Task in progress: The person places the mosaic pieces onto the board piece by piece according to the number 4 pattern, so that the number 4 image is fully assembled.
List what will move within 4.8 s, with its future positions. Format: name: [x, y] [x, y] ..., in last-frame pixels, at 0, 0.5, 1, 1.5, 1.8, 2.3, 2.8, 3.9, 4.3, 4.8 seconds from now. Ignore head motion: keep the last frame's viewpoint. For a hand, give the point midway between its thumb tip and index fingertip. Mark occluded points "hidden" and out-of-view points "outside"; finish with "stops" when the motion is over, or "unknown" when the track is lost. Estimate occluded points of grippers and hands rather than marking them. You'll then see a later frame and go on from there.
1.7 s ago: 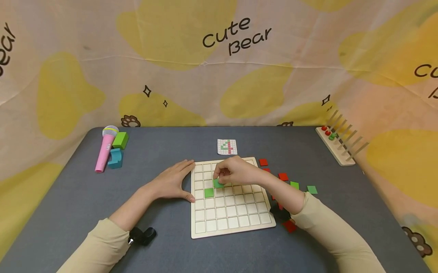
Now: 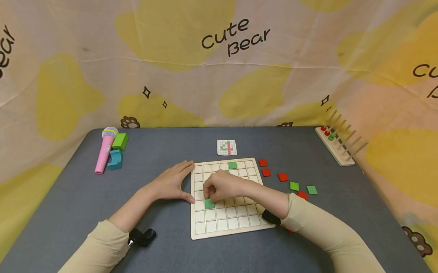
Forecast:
lime green square mosaic tile: [294, 186] [294, 186] [294, 186] [294, 186] [294, 186] [294, 186] [294, 186] [293, 175] [288, 166] [269, 165]
right hand: [207, 202] [207, 199] [223, 174] [258, 167] [275, 166] [289, 175] [292, 183] [292, 177] [286, 166] [267, 166]

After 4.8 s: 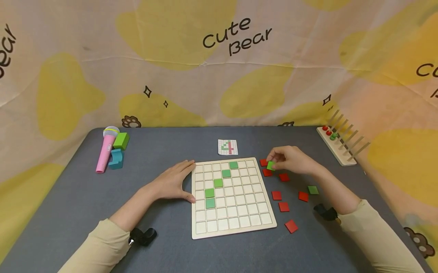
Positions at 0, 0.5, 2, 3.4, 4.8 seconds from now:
lime green square mosaic tile: [270, 165] [245, 174] [219, 199] [221, 202] [221, 202]
right hand: [268, 166] [242, 173] [216, 197] [218, 201] [297, 175]

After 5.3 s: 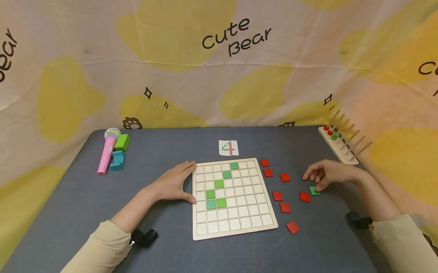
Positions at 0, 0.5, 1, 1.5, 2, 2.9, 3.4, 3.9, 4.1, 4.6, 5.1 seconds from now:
green square mosaic tile: [315, 190] [314, 191] [314, 188] [312, 184] [300, 175] [252, 176] [237, 180] [230, 194] [231, 197] [231, 201] [232, 202]
right hand: [309, 185] [312, 191] [311, 191] [310, 186] [297, 174] [249, 176] [233, 180] [229, 191] [230, 195] [230, 198] [230, 199]

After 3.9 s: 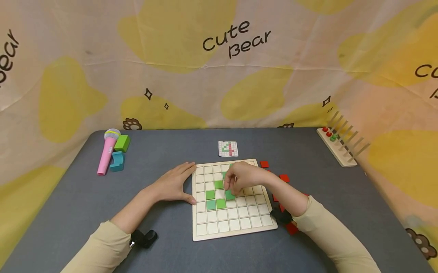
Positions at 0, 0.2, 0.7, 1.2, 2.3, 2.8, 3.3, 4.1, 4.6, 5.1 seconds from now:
right hand: [229, 192] [229, 195] [230, 199] [230, 200] [237, 182] [256, 161] [262, 161] [262, 165] [264, 164] [261, 162]

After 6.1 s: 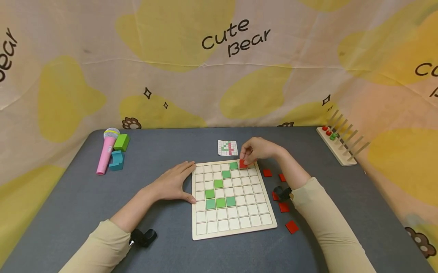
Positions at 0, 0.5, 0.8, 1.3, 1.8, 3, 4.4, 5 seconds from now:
red square mosaic tile: [243, 164] [236, 170] [235, 172] stops
right hand: [241, 162] [234, 167] [233, 170] [233, 171] [233, 170] [263, 168] [266, 172] [267, 168]

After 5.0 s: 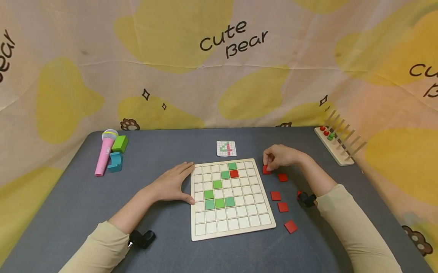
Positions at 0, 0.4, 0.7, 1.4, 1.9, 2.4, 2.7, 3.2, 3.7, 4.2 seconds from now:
red square mosaic tile: [266, 170] [261, 166] [252, 168] [238, 177] [236, 181] stops
right hand: [265, 168] [259, 164] [250, 167] [237, 174] [234, 178] [234, 179] [234, 179] [240, 173] [257, 164] [271, 169]

